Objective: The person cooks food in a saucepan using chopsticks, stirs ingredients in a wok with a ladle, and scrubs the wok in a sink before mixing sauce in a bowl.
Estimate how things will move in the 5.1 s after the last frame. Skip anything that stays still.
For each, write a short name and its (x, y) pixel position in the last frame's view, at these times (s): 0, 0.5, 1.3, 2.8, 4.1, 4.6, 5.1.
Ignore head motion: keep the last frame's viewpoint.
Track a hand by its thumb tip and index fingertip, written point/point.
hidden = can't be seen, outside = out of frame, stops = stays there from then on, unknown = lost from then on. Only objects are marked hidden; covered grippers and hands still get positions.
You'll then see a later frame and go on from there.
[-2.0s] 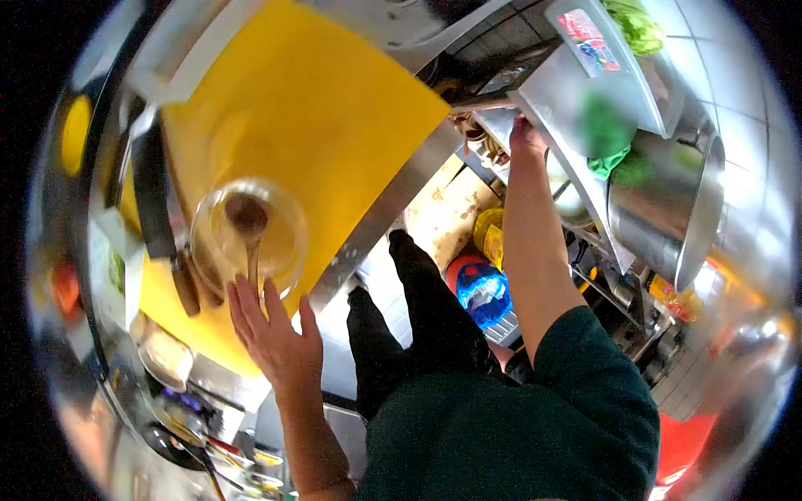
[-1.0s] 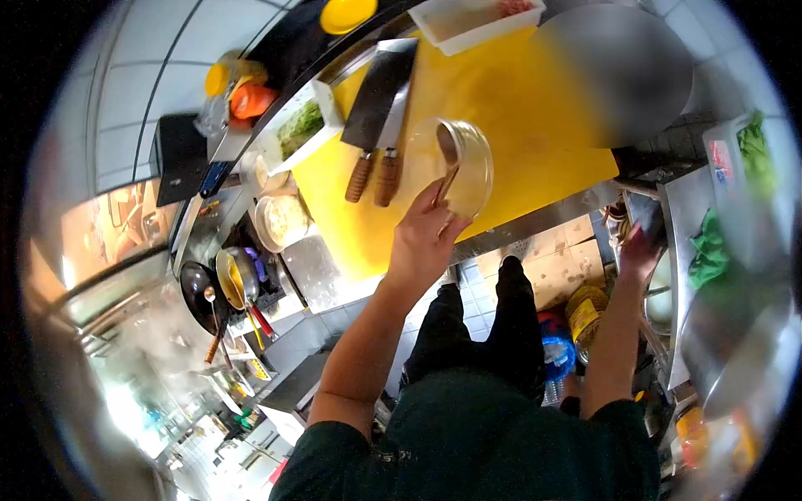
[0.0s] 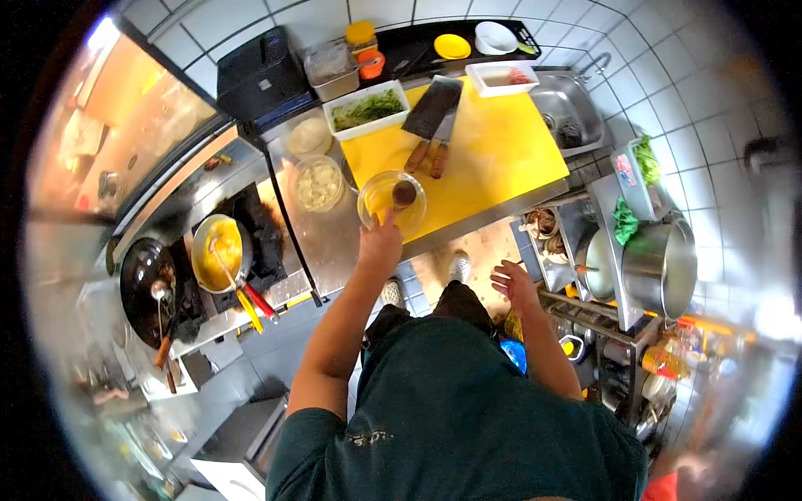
wooden spoon: (396, 205) (403, 200) (401, 189) hidden (382, 217) stops
green cloth: (624, 220) (624, 220) (624, 220) (624, 220) (418, 296) (346, 345) (258, 316)
yellow-handled ladle: (234, 284) (234, 284) (234, 284) (234, 284) (234, 284) (234, 284) (215, 311)
left hand: (401, 238)/(393, 232) (408, 203)/(396, 187) (397, 163)/(384, 157) (454, 186)/(453, 171) (343, 397)/(327, 390) (253, 350)/(237, 328) (230, 344)/(224, 328)
right hand: (508, 265)/(502, 261) (509, 218)/(511, 209) (497, 118)/(495, 108) (526, 160)/(531, 139) (432, 256)/(403, 266) (341, 304)/(321, 330) (249, 306)/(247, 317)

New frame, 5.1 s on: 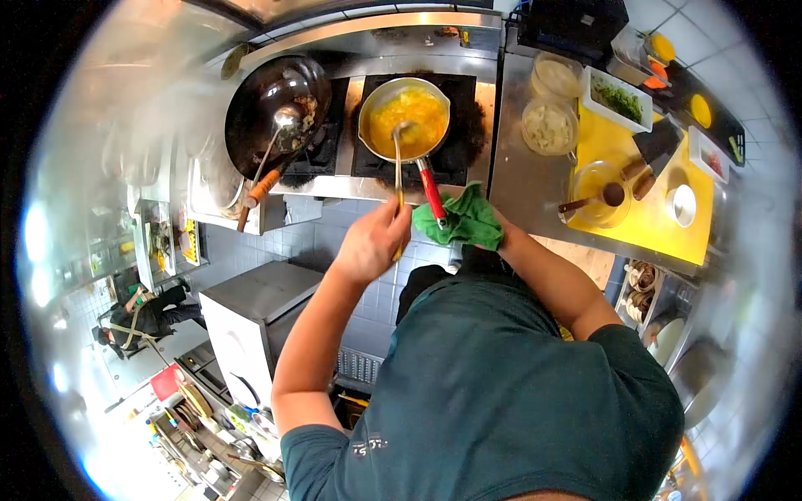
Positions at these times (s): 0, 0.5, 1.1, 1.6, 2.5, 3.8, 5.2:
green cloth: (461, 219) (453, 221) (461, 218) (463, 217) (465, 217) (469, 224) (250, 184)
yellow-handled ladle: (399, 182) (386, 151) (391, 160) (417, 153) (421, 149) (405, 140) (424, 146)
long steel ladle: (264, 159) (264, 159) (264, 159) (264, 159) (264, 159) (264, 159) (222, 158)
left hand: (401, 228)/(410, 208) (398, 200)/(400, 184) (406, 206)/(407, 190) (423, 192)/(421, 180) (426, 183)/(421, 175) (423, 185)/(421, 171) (216, 220)/(212, 207)
right hand: (452, 202)/(437, 210) (437, 206)/(434, 216) (442, 208)/(437, 216) (449, 204)/(442, 211) (453, 202)/(443, 209) (459, 209)/(451, 217) (257, 164)/(249, 172)

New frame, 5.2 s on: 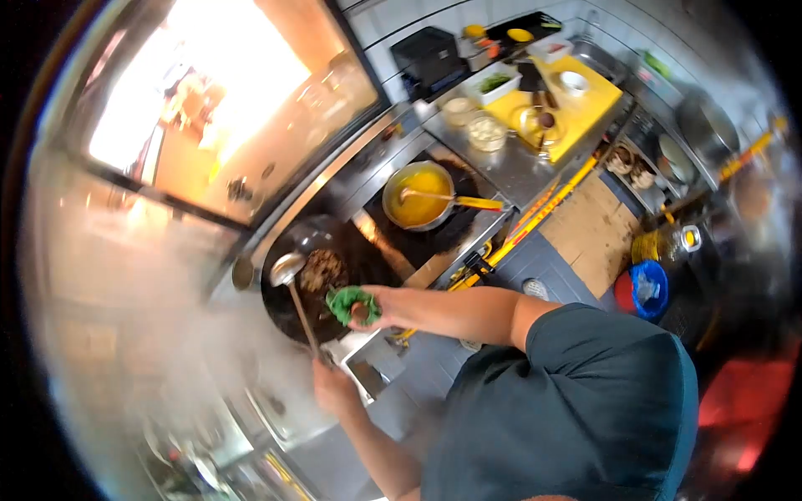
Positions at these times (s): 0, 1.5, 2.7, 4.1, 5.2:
green cloth: (351, 304) (678, 136) (643, 68) (631, 68) (628, 72)
black wok with wooden handle: (320, 278) (661, 88) (616, 33) (607, 35) (603, 37)
long steel ladle: (302, 316) (629, 106) (581, 54) (572, 56) (567, 65)
left hand: (335, 367)/(322, 359) (617, 131)/(613, 120) (581, 61)/(576, 54) (562, 58)/(561, 54) (555, 69)/(555, 66)
right hand: (344, 290)/(341, 300) (680, 129)/(673, 127) (645, 65)/(640, 63) (633, 64)/(627, 63) (629, 68)/(623, 66)

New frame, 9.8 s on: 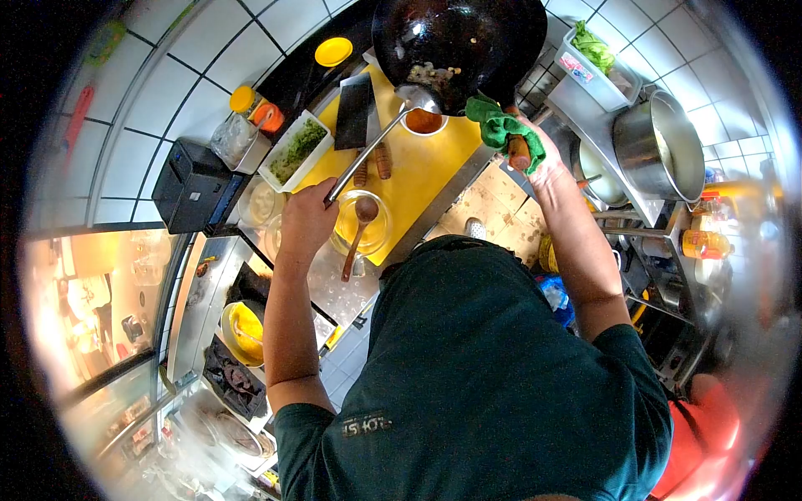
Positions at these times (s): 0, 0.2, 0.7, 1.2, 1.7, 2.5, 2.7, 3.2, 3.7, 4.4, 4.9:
right hand: (516, 116)/(502, 119) (516, 116)/(502, 120) (518, 116)/(505, 118) (515, 118)/(502, 121) (514, 120)/(500, 122) (513, 122)/(500, 124) (514, 123)/(501, 124) (515, 125)/(502, 125) (519, 129)/(504, 127) (518, 134)/(503, 131) (513, 134)/(498, 130)

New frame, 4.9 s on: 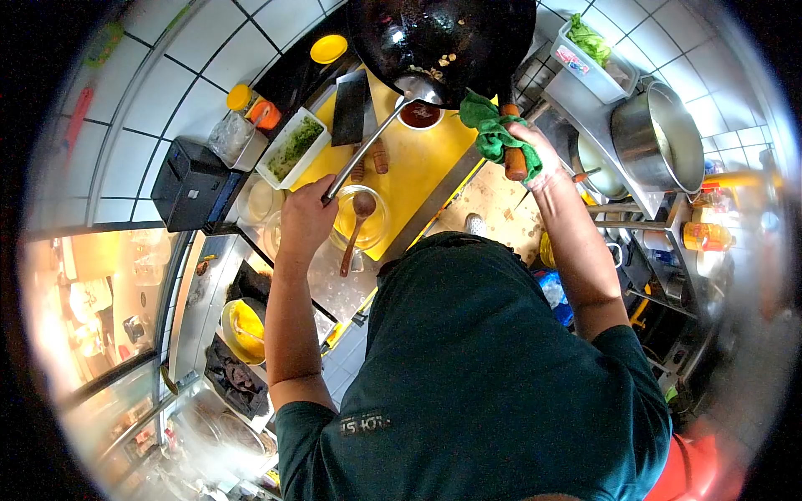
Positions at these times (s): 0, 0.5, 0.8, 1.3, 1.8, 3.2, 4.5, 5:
long steel ladle: (375, 134) (374, 133) (357, 128) (350, 126) (363, 117) (379, 126) (375, 149) (369, 114)
left hand: (333, 200)/(334, 177) (334, 198)/(334, 176) (319, 205)/(314, 183) (307, 202)/(304, 178) (319, 190)/(319, 164) (366, 171)/(360, 149) (373, 203)/(363, 182) (358, 221)/(346, 196)

